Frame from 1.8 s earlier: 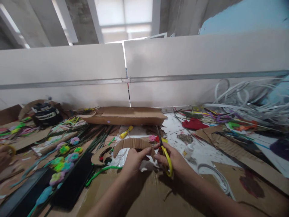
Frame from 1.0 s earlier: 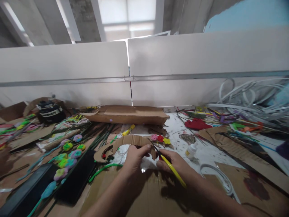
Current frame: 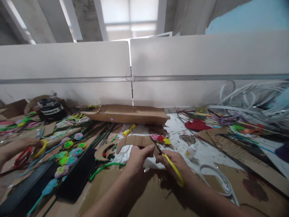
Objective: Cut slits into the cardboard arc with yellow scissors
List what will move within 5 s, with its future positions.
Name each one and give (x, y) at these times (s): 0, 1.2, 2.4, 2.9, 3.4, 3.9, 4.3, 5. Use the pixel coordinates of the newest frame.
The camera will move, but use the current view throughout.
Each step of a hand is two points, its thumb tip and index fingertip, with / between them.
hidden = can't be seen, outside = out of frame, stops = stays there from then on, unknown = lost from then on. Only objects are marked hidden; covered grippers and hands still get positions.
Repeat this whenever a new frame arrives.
yellow and red scissors: (168, 159) (172, 153) hidden (177, 144) (174, 146) (174, 146) (174, 146) (173, 149)
plain cardboard arc: (139, 141) (142, 142) hidden (150, 134) (150, 139) (150, 142) (147, 142) (149, 147)
left hand: (154, 146)/(151, 151) (153, 147)/(150, 150) (131, 133)/(135, 140) (138, 139)/(136, 146) (142, 139)/(141, 139) (149, 147)/(149, 146) (150, 145)/(148, 146) (159, 150)/(158, 149)
right hand: (155, 155)/(157, 166) (164, 149)/(166, 158) unknown

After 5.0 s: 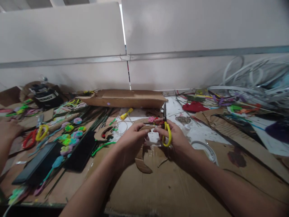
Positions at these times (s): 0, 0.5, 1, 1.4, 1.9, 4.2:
yellow and red scissors: (166, 128) (160, 135) (162, 132) (165, 130) (166, 129) (160, 140)
plain cardboard arc: (144, 128) (138, 139) (139, 135) (141, 129) (141, 123) hidden
left hand: (152, 130)/(152, 129) (131, 115)/(129, 118) (132, 115)/(130, 116) (141, 123)/(137, 120) (142, 129)/(145, 117) unknown
right hand: (156, 128)/(156, 122) (149, 135)/(151, 130) (153, 136)/(155, 127) (155, 132)/(156, 124) (154, 126)/(156, 123) (147, 142)/(143, 135)

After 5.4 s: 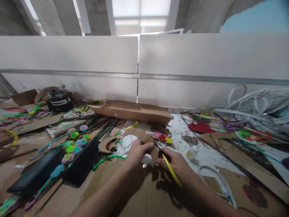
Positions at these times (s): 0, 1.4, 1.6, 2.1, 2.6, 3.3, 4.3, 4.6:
yellow and red scissors: (167, 163) (167, 163) (167, 163) (168, 159) (169, 157) (168, 160) stops
right hand: (154, 161)/(157, 161) (154, 161)/(156, 162) (154, 159)/(158, 163) (157, 153)/(153, 160) (157, 155)/(152, 150) (155, 156)/(151, 158) (154, 160)/(153, 158) (155, 158)/(156, 161)

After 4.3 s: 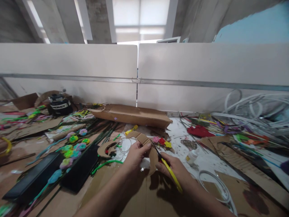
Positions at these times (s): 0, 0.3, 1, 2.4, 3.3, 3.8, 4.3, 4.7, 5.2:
yellow and red scissors: (167, 166) (168, 167) hidden (177, 150) (174, 151) (209, 144) (218, 163) (222, 165) (222, 165)
plain cardboard arc: (145, 140) (145, 141) (145, 141) (152, 139) (157, 148) (151, 144) (153, 146) (170, 160) (173, 162)
left hand: (154, 143)/(151, 143) (155, 145)/(152, 143) (154, 145)/(151, 143) (143, 138)/(141, 139) (155, 150)/(152, 150) (144, 145)/(143, 141) (144, 148)/(147, 142) (163, 158)/(168, 153) (160, 176)/(156, 173)

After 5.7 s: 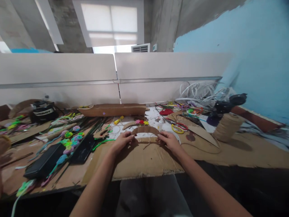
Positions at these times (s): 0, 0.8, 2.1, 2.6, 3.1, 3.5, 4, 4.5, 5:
plain cardboard arc: (146, 129) (145, 133) (148, 149) (148, 149) (148, 149) (148, 151) (147, 156) (147, 156) (151, 152)
cardboard crescent with green pipe cleaner: (98, 134) (98, 134) (100, 134) (99, 131) (104, 137) (115, 134) (116, 134) (110, 128) (109, 127)
left hand: (137, 138)/(135, 139) (137, 138)/(136, 140) (99, 132)/(97, 131) (93, 129)/(92, 129) (100, 125)/(100, 118) (114, 131)/(113, 129) (111, 137)/(112, 133) (112, 131)/(111, 127) (143, 152)/(145, 149)
right hand: (156, 135)/(156, 138) (157, 138)/(154, 132) (159, 151)/(157, 146) (159, 151)/(157, 147) stops

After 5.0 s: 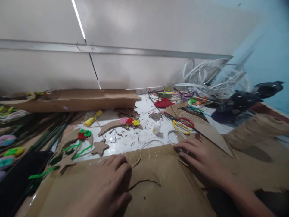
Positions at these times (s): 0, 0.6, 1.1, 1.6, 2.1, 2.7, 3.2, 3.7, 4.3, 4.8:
plain cardboard arc: (142, 175) (128, 172) (131, 177) (120, 188) stops
twine-wrapped arc with three flowers: (119, 123) (119, 123) (119, 123) (119, 123) (118, 122) (116, 119) (120, 118) (128, 107) (118, 166) (118, 168)
strand of jute twine: (151, 142) (160, 144) (219, 118) (221, 146) stops
left hand: (129, 194)/(132, 188) (113, 183)/(115, 174) (113, 183)/(117, 173) (112, 134)/(113, 130) (109, 127)/(111, 124) (107, 122)/(106, 122) (100, 118)/(107, 114) (88, 124)/(91, 115) (73, 210)/(83, 183) (89, 192)/(79, 160)
right hand: (180, 152)/(174, 150) (180, 151)/(185, 157) (228, 122)/(235, 118) unknown

